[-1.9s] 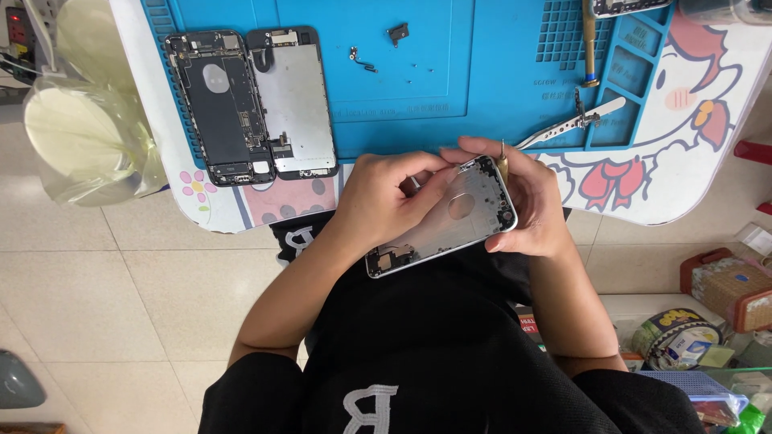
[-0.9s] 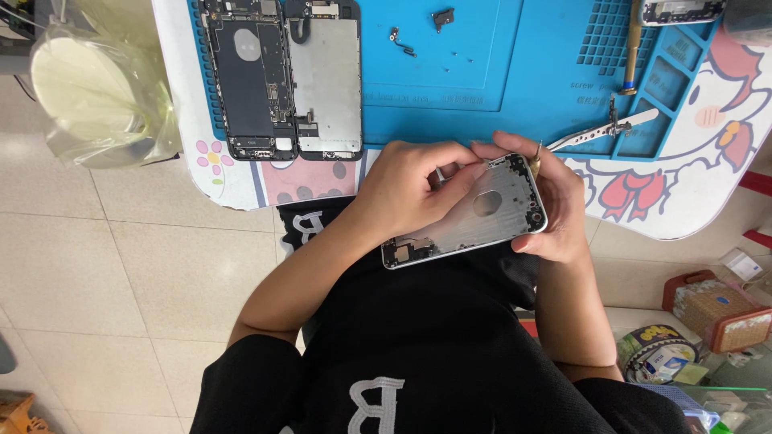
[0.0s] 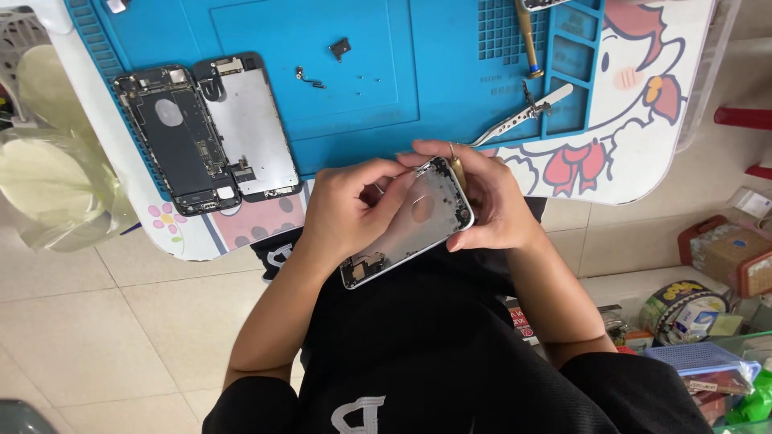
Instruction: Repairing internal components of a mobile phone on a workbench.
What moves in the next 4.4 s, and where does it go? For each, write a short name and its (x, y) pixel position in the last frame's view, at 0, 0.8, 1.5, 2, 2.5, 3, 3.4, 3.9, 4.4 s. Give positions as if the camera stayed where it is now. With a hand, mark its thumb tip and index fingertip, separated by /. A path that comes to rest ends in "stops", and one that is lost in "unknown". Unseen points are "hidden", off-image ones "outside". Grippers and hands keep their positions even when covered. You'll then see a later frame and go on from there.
silver phone back housing: (410, 224) (390, 242) (406, 217) stops
brass precision screwdriver: (458, 171) (592, 128) (592, 163) (457, 181) (447, 180) (428, 172) (424, 160) (430, 152) (425, 161)
small black flex cable: (531, 99) (531, 99) (521, 147) (420, 186) (414, 173) (416, 174) (416, 168) stops
left hand: (409, 178)/(407, 175) (376, 196)/(378, 190) (392, 165)/(394, 164) (401, 166)/(402, 163) (403, 168)/(401, 167) (404, 170)/(402, 168) (404, 168)/(399, 169) (402, 169)/(397, 174) (403, 171)/(399, 175)
right hand: (453, 247)/(423, 142) (555, 123)/(571, 101) (544, 154)/(555, 160) (431, 188)/(443, 184) (431, 178)/(433, 166) (432, 171)/(427, 162) (420, 162)/(426, 155) (413, 158)/(415, 146) (415, 167)/(404, 151)

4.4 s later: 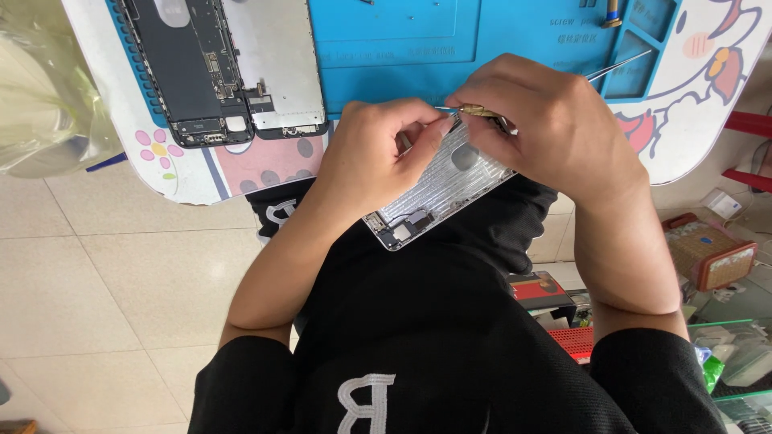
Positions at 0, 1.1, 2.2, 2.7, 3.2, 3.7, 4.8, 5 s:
brass precision screwdriver: (482, 112) (486, 115) (467, 116) (469, 108) (472, 102) (484, 103) (514, 86) (515, 84)
small black flex cable: (457, 122) (463, 126) (458, 131) (458, 127) (459, 124) (463, 121) (473, 128) (474, 127)
left hand: (448, 124)/(441, 129) (446, 134)/(444, 125) (446, 131)/(443, 123) (446, 130)/(442, 126) (445, 129)/(444, 125) (445, 131)/(446, 124) (448, 135)/(454, 121) (451, 134)/(455, 121)
right hand: (467, 118)/(461, 97) (483, 117)/(482, 110) (474, 118)/(489, 112) (473, 115)/(488, 105) (470, 117)/(487, 101) (474, 113)/(477, 97) (488, 119)/(489, 107) (488, 114)/(495, 109)

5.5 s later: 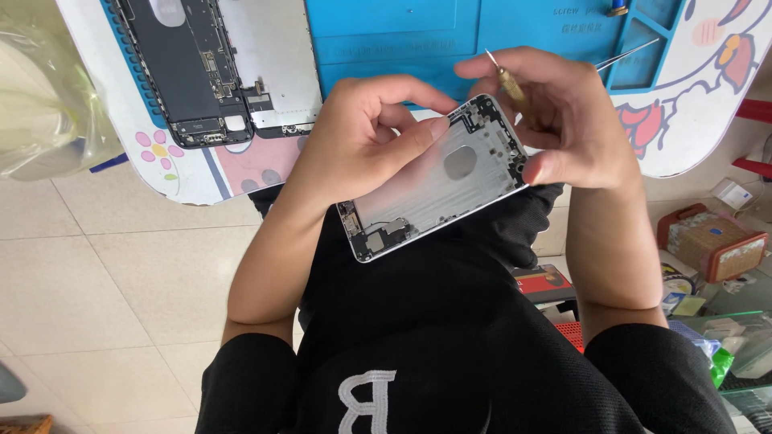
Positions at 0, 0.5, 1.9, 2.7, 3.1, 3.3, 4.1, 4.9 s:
silver phone back housing: (434, 181) (441, 174) (459, 174) (459, 173) (460, 171) (459, 172) (461, 169) (419, 178)
brass precision screwdriver: (515, 94) (513, 92) (524, 85) (525, 87) (527, 86) (525, 87) (530, 87) (483, 94)
small black flex cable: (468, 119) (468, 109) (480, 109) (480, 110) (481, 109) (480, 109) (482, 108) (442, 114)
left hand: (438, 126)/(448, 111) (442, 120)/(450, 108) (454, 136)/(466, 102) (449, 140)/(464, 102) (449, 140)/(465, 99) (449, 139)/(464, 100) (444, 138)/(465, 94) (403, 131)/(426, 106)
right hand: (542, 177)/(476, 76) (525, 181)/(494, 72) (540, 169)/(492, 75) (542, 168)/(492, 76) (546, 168)/(493, 73) (543, 169)/(491, 75) (548, 169)/(492, 71) (551, 165)/(464, 65)

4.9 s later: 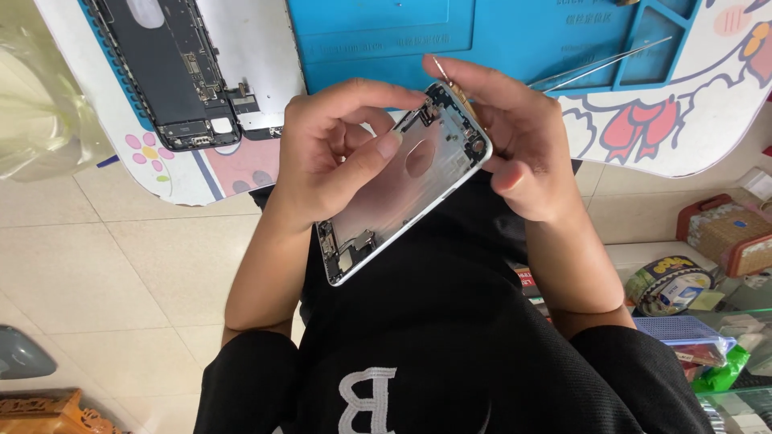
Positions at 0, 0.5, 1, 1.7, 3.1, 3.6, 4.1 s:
brass precision screwdriver: (462, 99) (549, 58) (517, 22) outside outside outside outside
right hand: (527, 181)/(448, 64) (561, 41)/(559, 12) outside outside outside outside outside

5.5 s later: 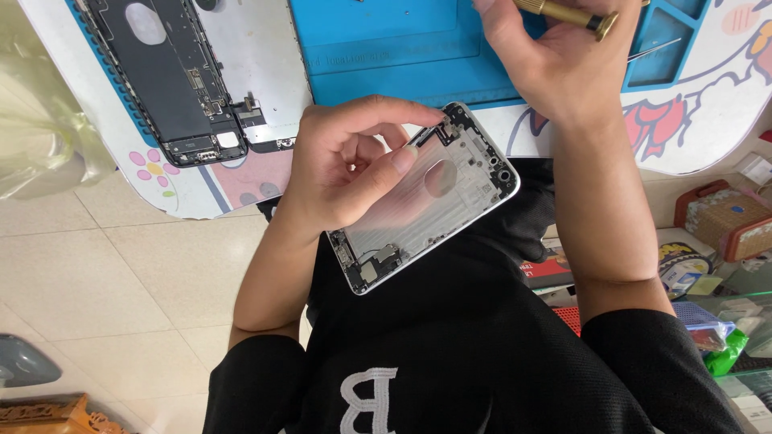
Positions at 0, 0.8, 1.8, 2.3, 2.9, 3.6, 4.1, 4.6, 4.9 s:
silver phone back housing: (422, 199) (444, 182) (445, 168) stops
brass precision screwdriver: (557, 11) (574, 148) (537, 140) (534, 138) (533, 139) (526, 141) (497, 118) (523, 135) (521, 134)
small black flex cable: (445, 135) (461, 122) (460, 111) (459, 111) (458, 109) (455, 103) stops
left hand: (401, 149)/(427, 121) (437, 142)/(449, 107) (428, 120)/(452, 95) (430, 119)/(450, 96) (430, 118)/(450, 95) (431, 118)/(439, 82) stops
right hand: (497, 2)/(512, 7) (536, 130)/(556, 117) (507, 122)/(519, 118) (506, 122)/(517, 117) (502, 123)/(514, 118) (497, 124)/(507, 118) (505, 133)/(519, 131) (503, 132)/(524, 125) (502, 132)/(525, 126)

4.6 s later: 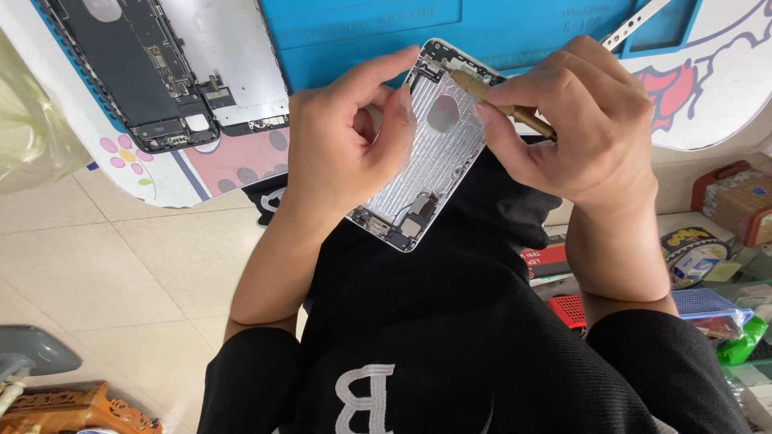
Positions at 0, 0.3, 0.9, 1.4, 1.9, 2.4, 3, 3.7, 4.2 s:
brass precision screwdriver: (509, 106) (507, 105) (499, 95) (525, 92) (518, 98) (518, 97) (520, 97) (523, 96) (570, 76)
right hand: (488, 104)/(509, 94) (487, 104)/(510, 95) (483, 98)/(515, 89) (515, 93)/(535, 91) (509, 94)/(529, 89) (508, 93)/(529, 90) (510, 94)/(531, 91) (510, 92)/(533, 90) (554, 81)/(574, 65)

